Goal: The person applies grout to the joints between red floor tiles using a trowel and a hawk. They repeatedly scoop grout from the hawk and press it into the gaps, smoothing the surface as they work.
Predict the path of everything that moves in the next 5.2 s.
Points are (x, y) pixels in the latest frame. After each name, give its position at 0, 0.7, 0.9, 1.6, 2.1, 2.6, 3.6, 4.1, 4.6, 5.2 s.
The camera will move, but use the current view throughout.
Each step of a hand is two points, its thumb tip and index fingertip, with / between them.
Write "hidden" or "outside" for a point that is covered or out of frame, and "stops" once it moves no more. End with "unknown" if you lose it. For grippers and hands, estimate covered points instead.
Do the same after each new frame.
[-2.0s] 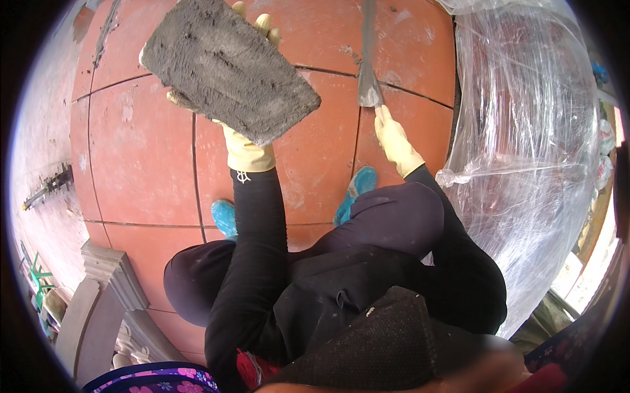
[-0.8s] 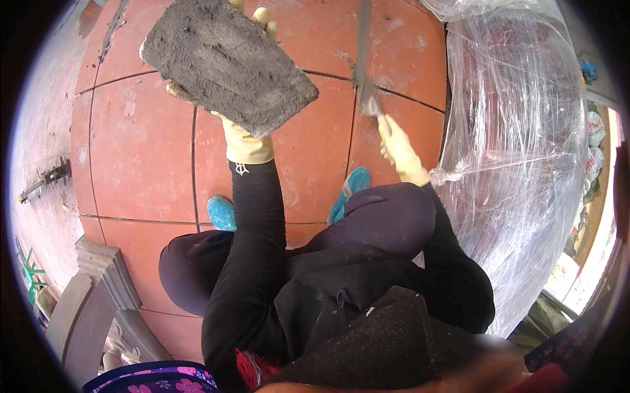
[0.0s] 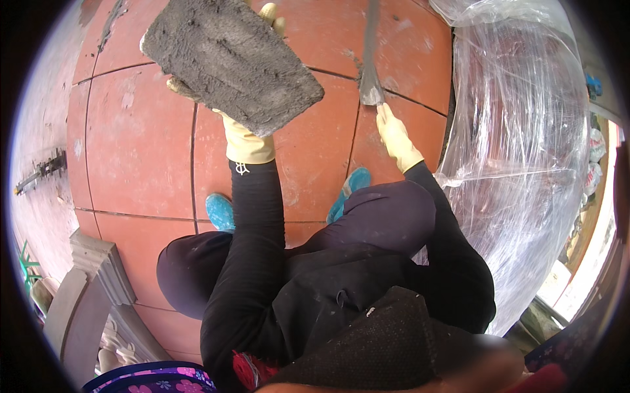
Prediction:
grout-covered rectangular hawk: hidden (231, 59) (230, 61) (236, 58) (244, 62) (238, 67) (232, 71) (235, 68) (234, 67) (243, 63)
pointed trowel with wooden handle: (371, 92) (377, 62) (375, 77) (372, 113) (398, 57) (384, 60) (368, 91) (365, 85) stops
right hand: (379, 116)/(384, 106) (384, 81)/(389, 75) (381, 97)/(387, 90) (380, 135)/(384, 128) (406, 76)/(411, 69) (401, 81)/(402, 71) (391, 124)/(383, 104) (390, 107)/(375, 91) stops

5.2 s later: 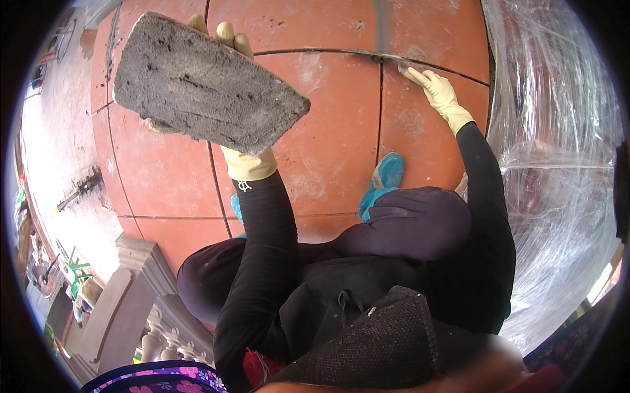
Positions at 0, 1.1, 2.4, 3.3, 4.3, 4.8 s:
left hand: (147, 132)/(181, 29) (146, 134)/(183, 27) (143, 131)/(175, 31) (145, 138)/(175, 32) (147, 133)/(168, 34) (150, 130)/(187, 31)

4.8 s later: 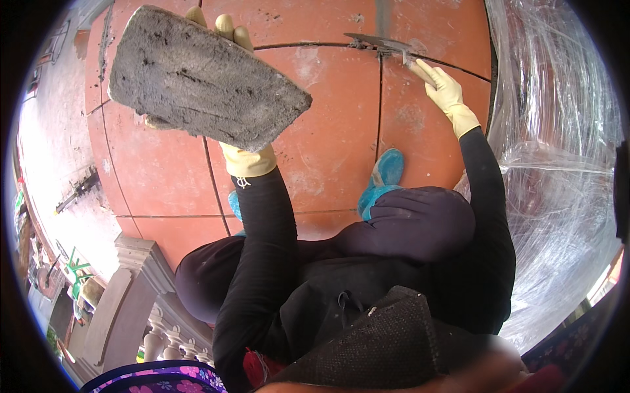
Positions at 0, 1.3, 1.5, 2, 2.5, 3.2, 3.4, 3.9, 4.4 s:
grout-covered rectangular hawk: (205, 80) (212, 70) (205, 73) (199, 76) (200, 75) (200, 77) (201, 78) (195, 78) (190, 77)
pointed trowel with wooden handle: (397, 48) (389, 54) (404, 62) (407, 69) outside outside (396, 0) (398, 26) (397, 49)
left hand: (146, 128)/(184, 24) (149, 119)/(195, 7) (147, 130)/(194, 4) (143, 131)/(161, 27) (150, 132)/(158, 35) unknown
right hand: (429, 84)/(418, 61) (422, 67)/(417, 61) (438, 73)/(434, 72) (432, 89)/(430, 89) (418, 12)/(424, 13) (408, 0)/(412, 1) (407, 9)/(412, 10) (409, 38)/(413, 38) (411, 64)/(414, 62)

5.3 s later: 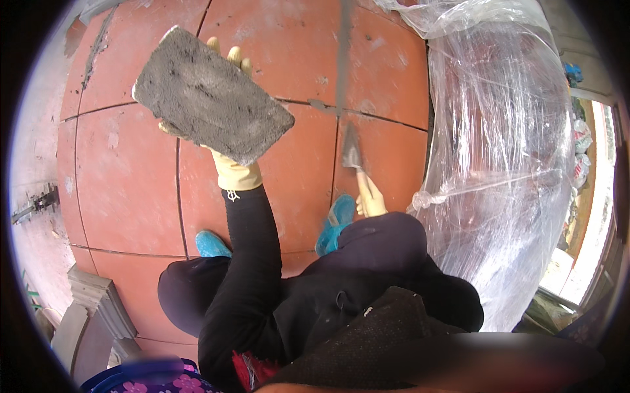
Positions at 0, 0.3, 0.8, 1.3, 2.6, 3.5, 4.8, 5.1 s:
grout-covered rectangular hawk: (212, 96) (213, 108) (208, 133) (208, 142) (210, 114) stops
pointed trowel with wooden handle: (353, 158) (391, 90) (360, 28) (355, 16) (338, 76) (313, 100) (335, 112) (333, 111)
left hand: (154, 141)/(187, 49) (160, 140)/(191, 66) (163, 159)/(187, 99) (165, 173)/(187, 110) (158, 145)/(192, 73) (157, 139)/(207, 62) (160, 140)/(197, 66) (163, 146)/(195, 62)
right hand: (364, 175)/(363, 172) (389, 108)/(389, 109) (363, 43)/(365, 41) (361, 26)/(361, 19) (369, 92)/(362, 76) (347, 118)/(334, 104) (359, 139)/(353, 121) (360, 136)/(351, 120)

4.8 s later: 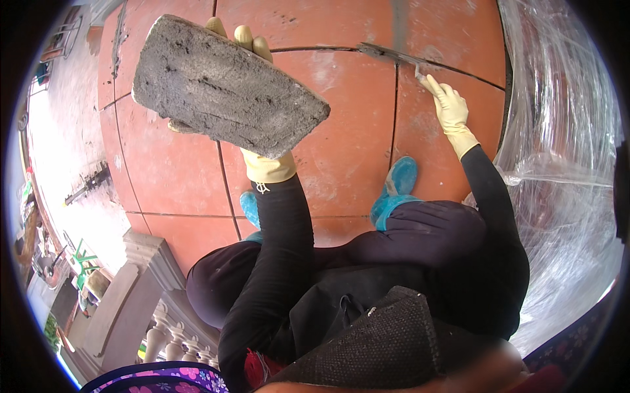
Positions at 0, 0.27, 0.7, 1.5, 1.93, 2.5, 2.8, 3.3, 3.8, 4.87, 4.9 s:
grout-covered rectangular hawk: (226, 88) (225, 88) (228, 85) (227, 87) (227, 88) (219, 89) (219, 85) (217, 83) (217, 102) (205, 104) (209, 102)
pointed trowel with wooden handle: (407, 62) (404, 60) (412, 60) (405, 68) (413, 81) (435, 92) (413, 108) (417, 5) outside (406, 7) (410, 10)
left hand: (170, 132)/(195, 36) (171, 141)/(186, 35) (171, 122)/(204, 31) (168, 129)/(200, 18) (172, 127)/(198, 24) (164, 141)/(184, 34) (166, 137)/(177, 36) (170, 135)/(176, 46) (179, 149)/(182, 74) (166, 151)/(168, 69) (165, 152)/(168, 67)
right hand: (436, 96)/(428, 75) (437, 93)/(426, 72) (441, 93)/(433, 73) (436, 83)/(435, 71) (442, 98)/(443, 92) (452, 115)/(454, 116) (423, 138)/(429, 127) (426, 21)/(435, 21) outside (419, 17)/(422, 17) (420, 20)/(423, 20)

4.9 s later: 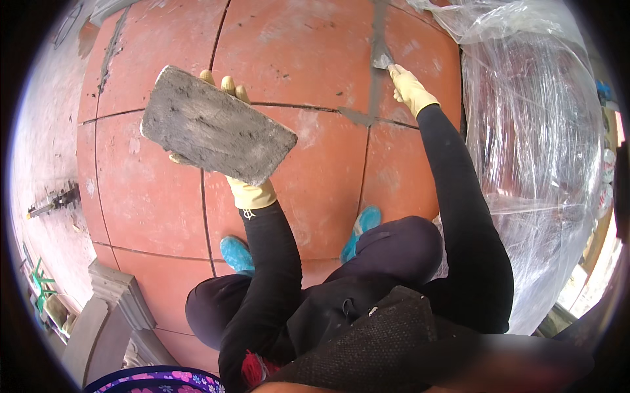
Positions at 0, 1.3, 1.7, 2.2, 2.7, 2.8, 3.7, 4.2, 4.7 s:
grout-covered rectangular hawk: (217, 126) (203, 132) (201, 134) (196, 124) (114, 275) (128, 337) hidden hidden hidden
pointed trowel with wooden handle: (382, 58) (375, 118) (372, 142) (378, 175) (399, 212) (411, 227) (429, 272) (420, 267) hidden
left hand: (166, 169)/(183, 84) (154, 173)/(189, 75) (151, 172)/(187, 77) (140, 163)/(172, 68) (48, 280)/(97, 175) unknown
right hand: (391, 67)/(393, 66) (383, 135)/(386, 132) (377, 165)/(384, 159) (373, 209)/(388, 197) (399, 256)/(401, 252) (410, 269)/(411, 267) (422, 310)/(419, 305) (414, 311)/(413, 304) (434, 153)/(423, 154)

